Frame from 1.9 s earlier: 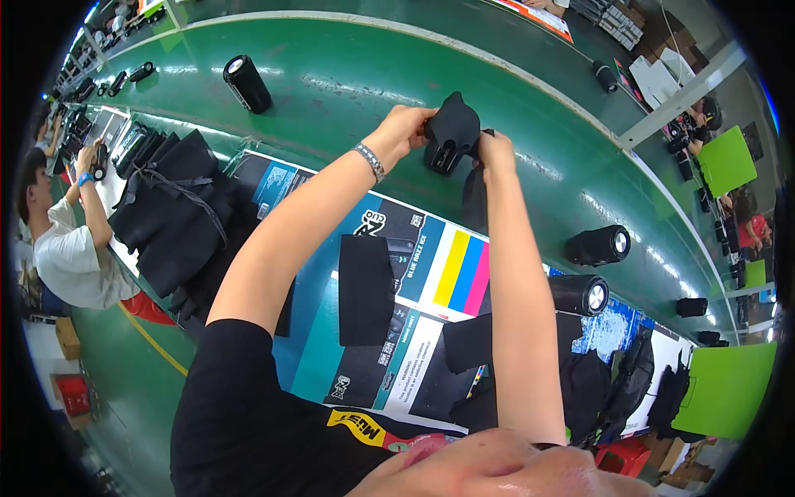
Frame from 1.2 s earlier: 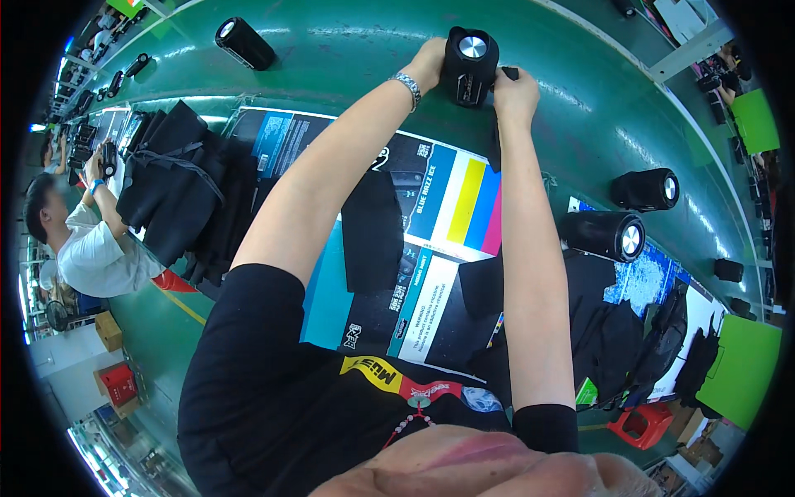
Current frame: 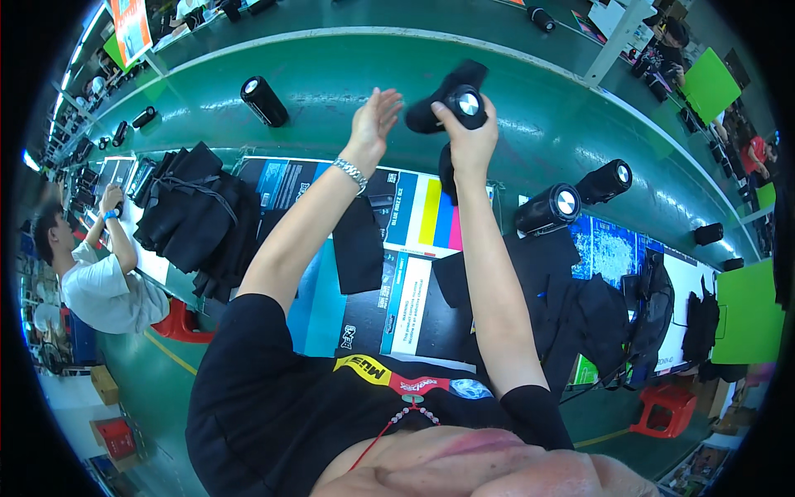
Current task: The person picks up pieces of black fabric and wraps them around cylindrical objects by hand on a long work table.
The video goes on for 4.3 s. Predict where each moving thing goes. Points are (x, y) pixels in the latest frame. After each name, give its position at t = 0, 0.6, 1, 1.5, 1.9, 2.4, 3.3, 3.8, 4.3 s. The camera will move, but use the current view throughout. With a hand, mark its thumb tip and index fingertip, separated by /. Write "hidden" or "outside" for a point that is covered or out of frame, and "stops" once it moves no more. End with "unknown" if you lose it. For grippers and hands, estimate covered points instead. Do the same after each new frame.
black cylindrical speaker: (450, 109) (460, 128) (462, 126) (452, 131) (467, 136) (480, 144) (490, 165) stops
black fabric sleeve: (445, 94) (460, 108) (473, 108) (455, 107) (468, 125) (481, 151) (487, 169) stops
black fabric sleeve: (447, 171) (461, 188) (492, 187) (477, 201) (474, 179) (472, 191) (385, 191) (401, 190) (386, 200)
black fabric sleeve: hidden hidden hidden hidden hidden hidden (421, 208) (404, 258) (396, 270)
left hand: (377, 86)/(392, 85) (475, 100)/(459, 100) (480, 97)/(463, 93) (435, 71)/(443, 77) (450, 79)/(478, 100) (460, 102)/(477, 118) (375, 180)/(386, 184) (396, 190)/(385, 189) (384, 183)/(371, 196)
right hand: (439, 107)/(465, 99) (452, 121)/(486, 116) (446, 108)/(474, 112) (479, 151)/(483, 134) (493, 90)/(484, 102) (515, 124)/(508, 135) (457, 171)/(427, 171) (408, 187)/(399, 183) (391, 190)/(383, 191)

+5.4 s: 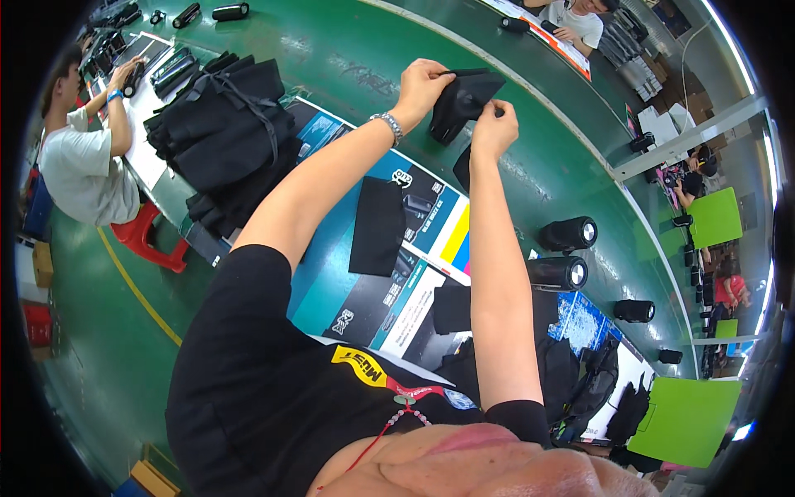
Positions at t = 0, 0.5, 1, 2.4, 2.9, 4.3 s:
black cylindrical speaker: (450, 121) (450, 121) (475, 136) (530, 169) (541, 195) (522, 176)
black fabric sleeve: (467, 94) (468, 111) (484, 125) (529, 150) (536, 178) (526, 168)
black fabric sleeve: (463, 168) (487, 178) (485, 191) (486, 208) (498, 219) (503, 213)
left hand: (451, 77)/(444, 71) (458, 94)/(456, 101) (492, 98)/(494, 111) (429, 92)/(448, 104) (531, 152)/(528, 149) (529, 126)/(539, 151)
right hand: (490, 102)/(491, 104) (489, 117)/(481, 118) (497, 132)/(489, 129) (506, 156)/(529, 153) (516, 176)/(541, 171) (547, 149)/(534, 151)

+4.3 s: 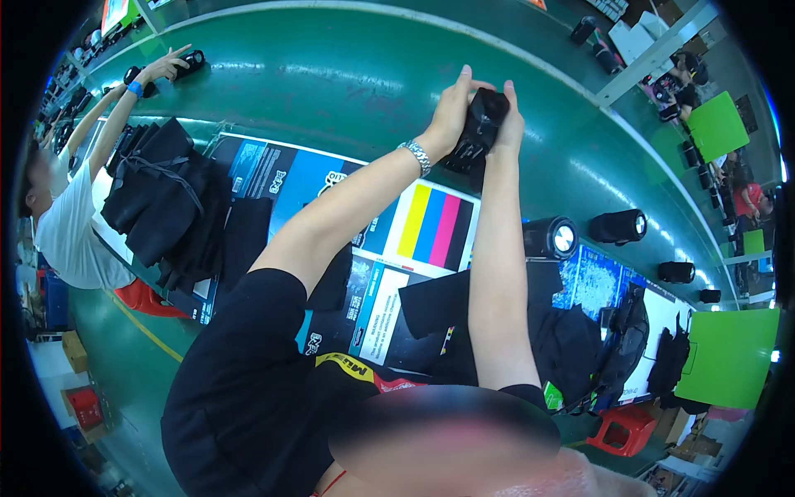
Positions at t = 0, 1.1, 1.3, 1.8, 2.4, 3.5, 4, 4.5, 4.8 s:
black cylindrical speaker: (475, 133) (622, 240) stops
black cylindrical speaker: (549, 239) (549, 239) (549, 239) (549, 239) (549, 239) (437, 208) (436, 186) (435, 185) (446, 178)
black fabric sleeve: (479, 122) (618, 242) stops
black fabric sleeve: (478, 176) (491, 267) (481, 266) (465, 298) (558, 217) (445, 176) (443, 164) (446, 161) (443, 179)
left hand: (473, 70)/(497, 96) (482, 235)/(489, 237) (459, 236)/(479, 222) (471, 257)/(489, 255) (547, 206)/(546, 200) (420, 143)/(430, 154) (431, 138)/(434, 150) (460, 125)/(463, 143) (444, 162)/(445, 160)
right hand: (510, 91)/(496, 97) (575, 245)/(534, 218) (512, 269)/(494, 243) (475, 306)/(483, 293) (582, 217)/(583, 214) (485, 160)/(480, 160) (476, 162)/(471, 168) (472, 164)/(470, 169) (475, 183)/(476, 187)

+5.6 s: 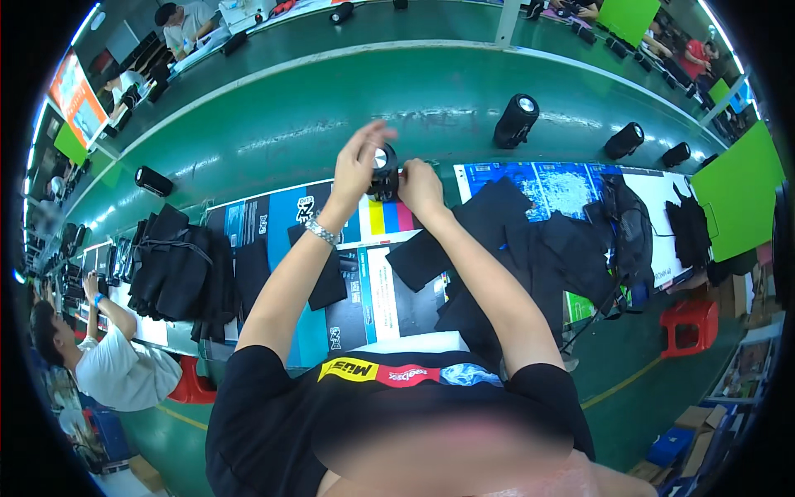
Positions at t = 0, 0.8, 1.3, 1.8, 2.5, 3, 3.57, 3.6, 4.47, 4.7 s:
black cylindrical speaker: (383, 173) (383, 164) (374, 168) (374, 171) (379, 171) (387, 172) (415, 105) (408, 107) (449, 103) (449, 103)
black fabric sleeve: (384, 181) (386, 142) (367, 151) (373, 154) (386, 184) (390, 176) (415, 110) (407, 113) (448, 108) (448, 108)
black fabric sleeve: (419, 258) (419, 258) (419, 258) (419, 258) (419, 258) (419, 258) (419, 258) (419, 258) (416, 234) (364, 218)
black fabric sleeve: (325, 280) (325, 280) (325, 280) (325, 280) (325, 280) (325, 280) (304, 256) (300, 259) (281, 256) (281, 256)
left hand: (374, 134)/(381, 130) (372, 122)/(378, 111) (364, 141)/(353, 150) (360, 149)/(355, 147) (331, 138)/(378, 139) (332, 160)/(340, 155) (353, 261)/(342, 219) (353, 264)/(344, 221) (392, 241)/(394, 235) (350, 210)/(358, 207)
right hand: (402, 173)/(406, 172) (364, 181)/(398, 139) (357, 172)/(391, 139) (361, 176)/(379, 142) (391, 121)/(372, 136) (361, 190)/(382, 148) (393, 105)/(412, 91) (392, 105)/(413, 90) (441, 150)/(443, 142) (409, 199)/(405, 185)

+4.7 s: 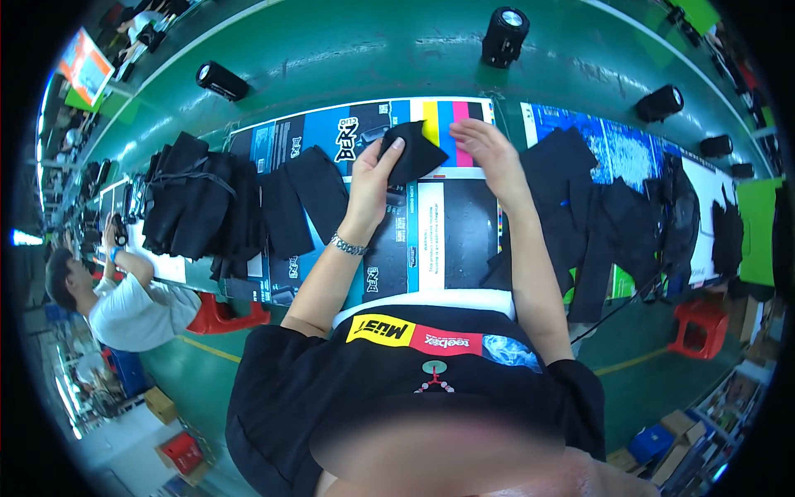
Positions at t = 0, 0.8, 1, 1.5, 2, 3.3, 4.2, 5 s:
black fabric sleeve: (412, 152) (424, 175) (403, 169) (411, 156) (404, 164) (422, 161) (439, 176) (438, 227)
left hand: (398, 141)/(406, 138) (385, 149)/(394, 142) (374, 145)/(386, 143) (382, 158)/(390, 143) (377, 157)/(382, 149) (398, 146)/(409, 139) (406, 188)/(419, 181) (401, 240)/(405, 237)
right hand: (469, 136)/(463, 119) (415, 158)/(421, 150) (391, 160)/(405, 143) (397, 160)/(412, 148) (408, 161)/(418, 152) (437, 149)/(430, 135) (471, 133)/(453, 153) (459, 190)/(428, 179)

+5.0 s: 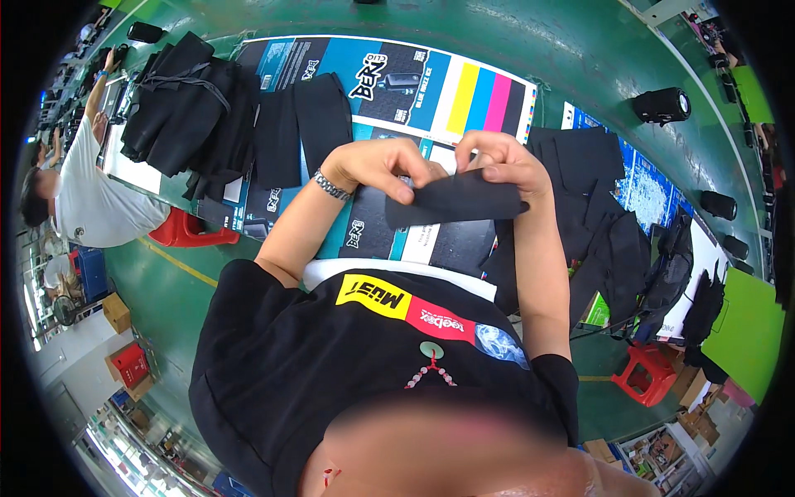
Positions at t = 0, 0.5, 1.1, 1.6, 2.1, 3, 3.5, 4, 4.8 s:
black cylindrical speaker: outside outside outside outside outside outside outside (488, 10) (521, 0)
black fabric sleeve: (455, 200) (440, 131) (405, 146) (421, 29) outside outside (469, 5) (484, 14) outside
left hand: (410, 201)/(411, 197) (409, 108)/(428, 106) (399, 106)/(408, 112) (388, 4)/(403, 9) outside outside outside outside outside
right hand: (488, 168)/(457, 145) (486, 109)/(465, 80) (454, 111)/(437, 121) (453, 4)/(440, 0) outside outside (485, 5)/(480, 12) (499, 18)/(498, 18) (487, 22)/(519, 1)

